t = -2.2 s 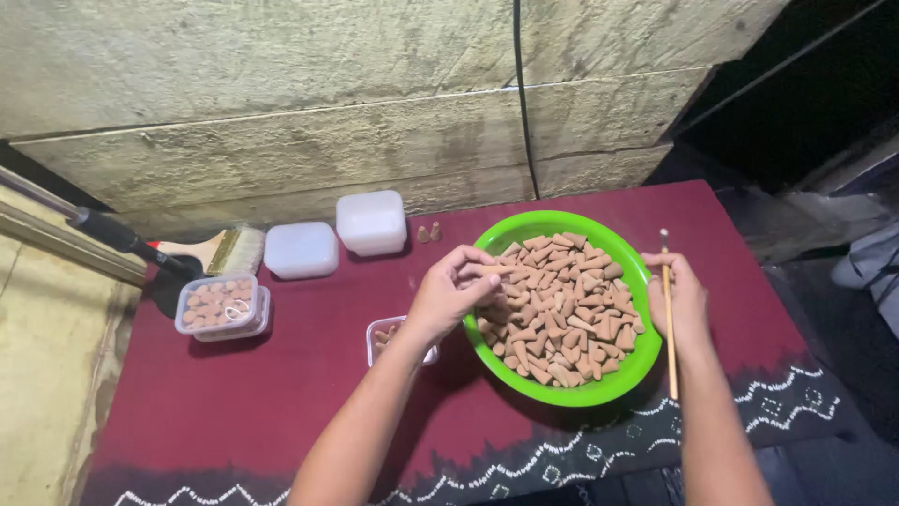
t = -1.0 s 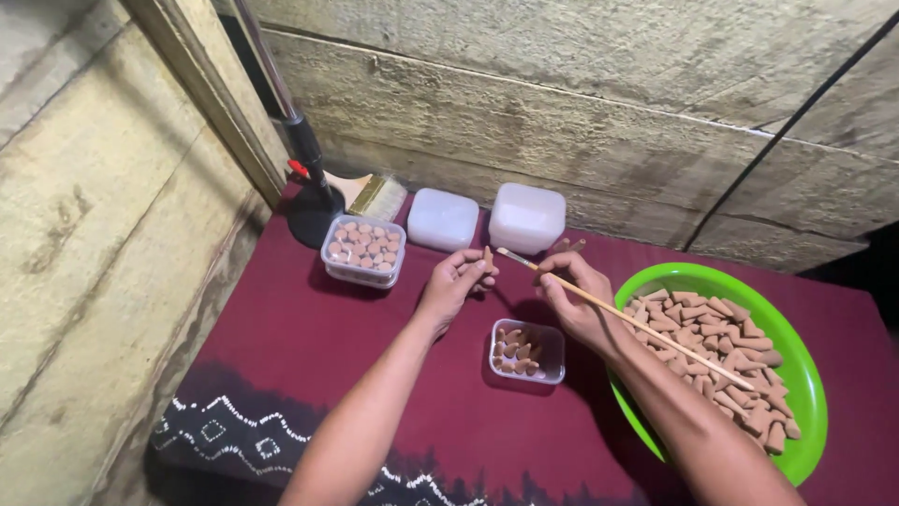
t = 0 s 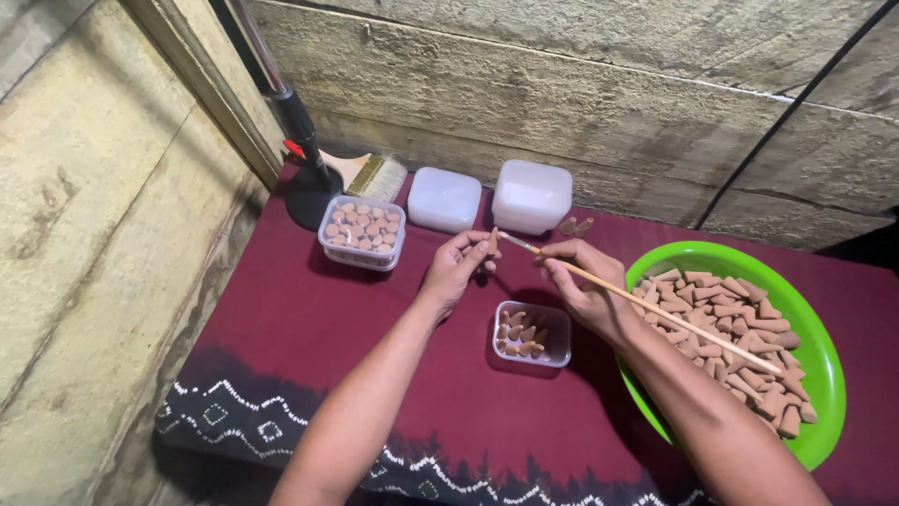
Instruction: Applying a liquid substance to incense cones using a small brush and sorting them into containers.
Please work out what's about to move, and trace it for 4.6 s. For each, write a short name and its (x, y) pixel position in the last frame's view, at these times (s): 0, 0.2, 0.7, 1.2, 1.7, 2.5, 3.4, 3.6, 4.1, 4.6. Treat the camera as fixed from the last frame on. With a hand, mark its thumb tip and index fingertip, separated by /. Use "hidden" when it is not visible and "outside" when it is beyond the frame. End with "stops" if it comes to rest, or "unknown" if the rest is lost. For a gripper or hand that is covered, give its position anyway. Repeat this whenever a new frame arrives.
right hand: (546, 260)/(538, 250) (539, 271)/(529, 266) (542, 269)/(531, 265) (543, 272)/(532, 271) (539, 280)/(527, 276) (554, 262)/(542, 252) (551, 263)/(537, 255) (543, 268)/(531, 266) (546, 262)/(532, 257) (549, 264)/(535, 258)

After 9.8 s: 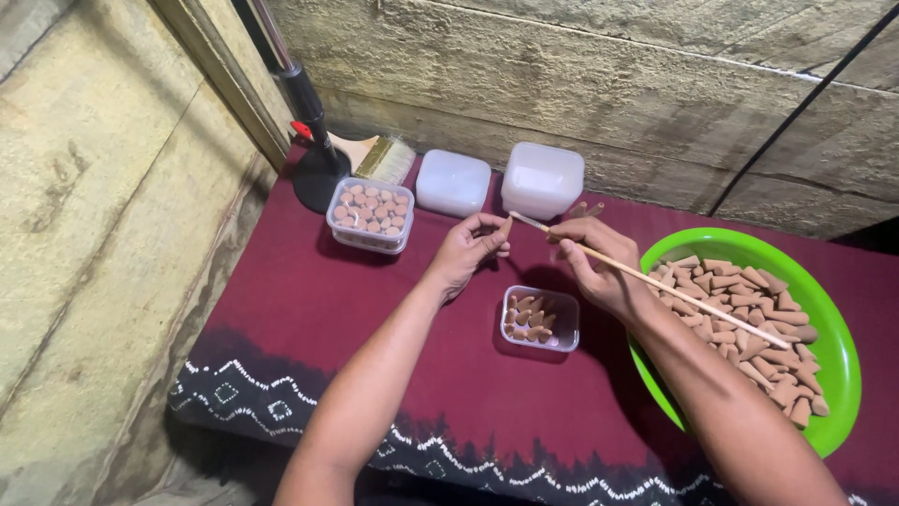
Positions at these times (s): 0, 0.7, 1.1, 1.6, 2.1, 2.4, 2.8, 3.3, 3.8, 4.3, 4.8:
right hand: (561, 240)/(547, 234) (555, 246)/(541, 244) (557, 252)/(545, 255) (563, 237)/(551, 229) (558, 241)/(545, 235) (556, 248)/(543, 253) (558, 240)/(544, 234) (560, 239)/(545, 235) (560, 235)/(546, 228) (553, 244)/(540, 242) (558, 239)/(543, 235)

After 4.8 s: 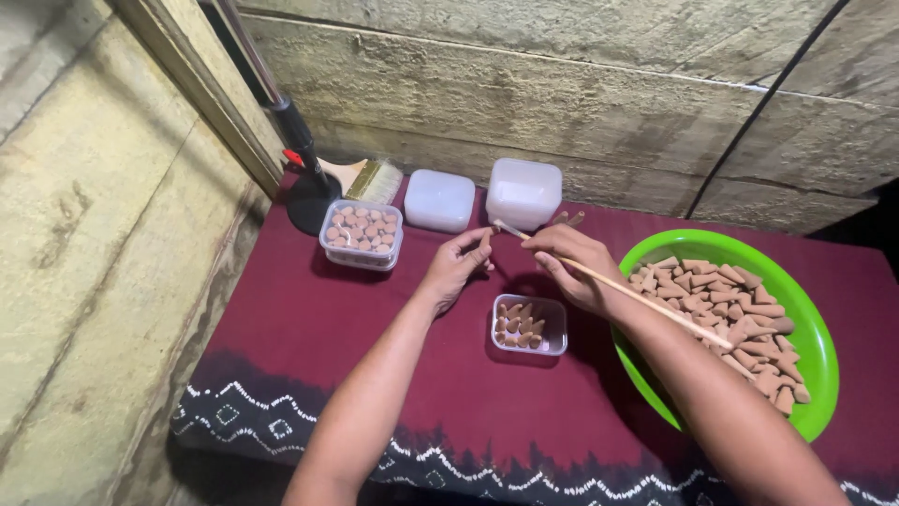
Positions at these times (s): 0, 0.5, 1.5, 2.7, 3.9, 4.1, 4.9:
thin long-handled wooden paintbrush: (612, 285) (802, 355) (826, 422) (836, 433) stops
brown incense cone: (485, 242) (486, 232) (550, 316) hidden hidden hidden hidden
left hand: (491, 246)/(491, 230) (491, 239)/(491, 226) (555, 316)/(552, 315) (549, 321)/(542, 312) (543, 295)/(561, 293) (551, 304)/(559, 291) (541, 320)/(546, 317)
right hand: (539, 249)/(525, 246) (730, 292)/(708, 274) (805, 377)/(792, 351) (807, 380)/(795, 356) stops

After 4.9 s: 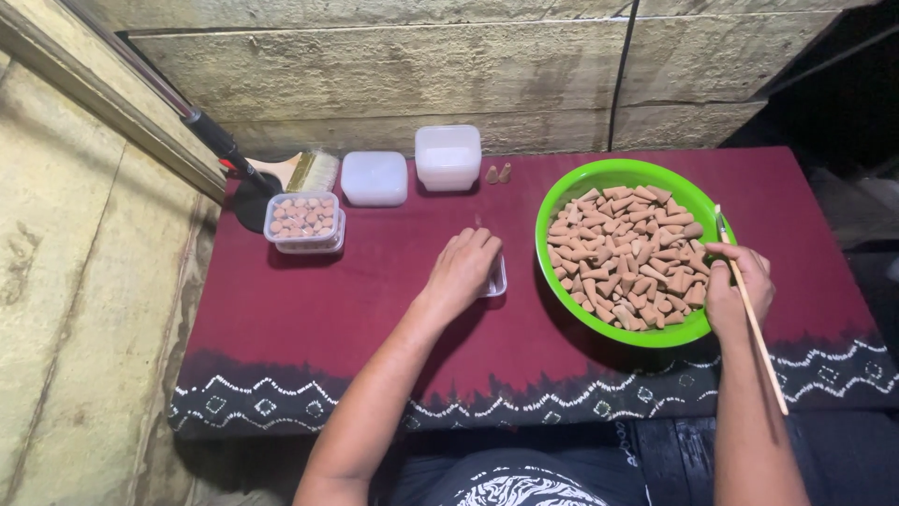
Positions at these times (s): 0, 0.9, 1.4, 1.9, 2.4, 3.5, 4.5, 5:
left hand: (485, 262)/(488, 258) (486, 260)/(489, 264) (488, 264)/(490, 266) (484, 261)/(488, 264) (482, 247)/(473, 251) (657, 319)/(667, 291) (618, 221)/(624, 202) (615, 252)/(625, 244)

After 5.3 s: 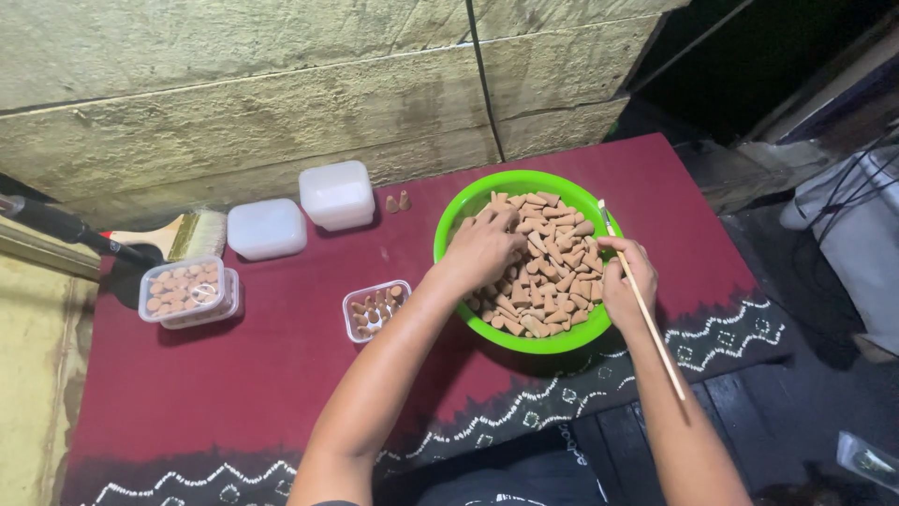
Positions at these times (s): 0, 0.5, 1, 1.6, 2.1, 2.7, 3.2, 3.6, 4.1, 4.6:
thin long-handled wooden paintbrush: (641, 299) (641, 298) (641, 298) (643, 300) (594, 277) (439, 244) (441, 238) (440, 234) (438, 221) (437, 213)
brown incense cone: hidden hidden hidden hidden (364, 258) (339, 242) stops
left hand: (516, 259)/(521, 252) (514, 273)/(529, 263) (541, 285)/(542, 277) (552, 295)/(551, 279) (383, 265)/(381, 251) (332, 247)/(336, 237) stops
right hand: (617, 262)/(600, 242) (617, 264)/(598, 243) (617, 262)/(598, 243) (619, 262)/(598, 244) (561, 226)/(546, 209) (373, 232)/(361, 226) (363, 241)/(355, 241) (365, 236)/(354, 238) (362, 243)/(350, 246) (363, 240)/(354, 247)

